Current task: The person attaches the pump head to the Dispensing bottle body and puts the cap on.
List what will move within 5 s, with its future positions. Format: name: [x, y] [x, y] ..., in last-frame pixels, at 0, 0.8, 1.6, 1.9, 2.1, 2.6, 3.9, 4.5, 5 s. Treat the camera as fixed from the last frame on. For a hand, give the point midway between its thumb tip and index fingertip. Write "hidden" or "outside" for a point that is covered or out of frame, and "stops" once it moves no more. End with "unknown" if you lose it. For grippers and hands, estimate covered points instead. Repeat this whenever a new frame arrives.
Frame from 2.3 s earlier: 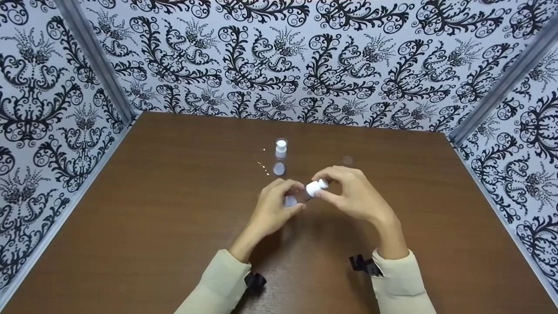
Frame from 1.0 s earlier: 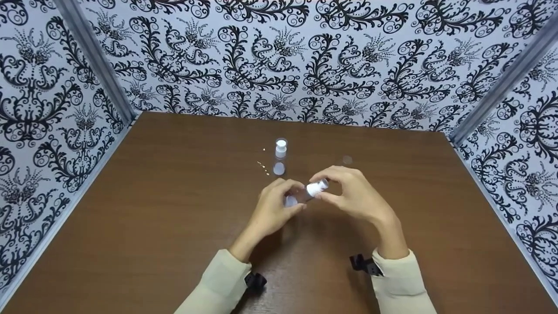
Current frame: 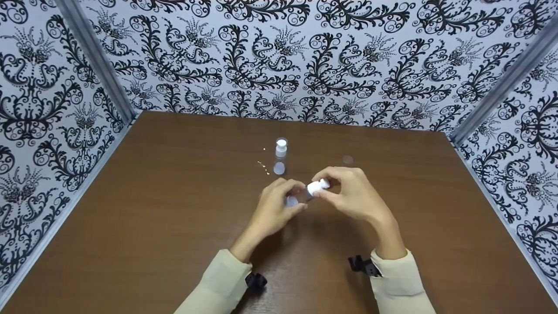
right hand: [314, 191] [314, 191] [330, 183] [348, 168] [352, 160] [348, 160] [348, 161] [347, 154] [347, 165]

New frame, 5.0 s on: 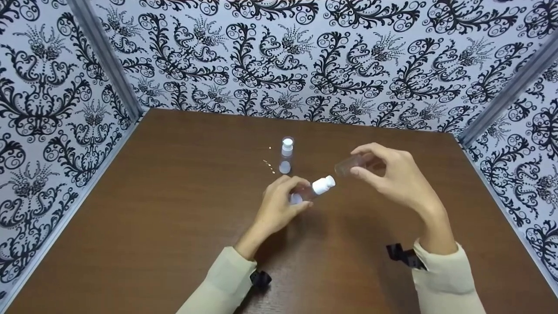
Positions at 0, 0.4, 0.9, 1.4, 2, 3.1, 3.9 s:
clear plastic cap: [349, 166] [343, 173] [341, 176] [338, 178] [331, 181] [327, 184] [327, 184]
right hand: [354, 165] [347, 176] [342, 179] [335, 182] [329, 185] stops

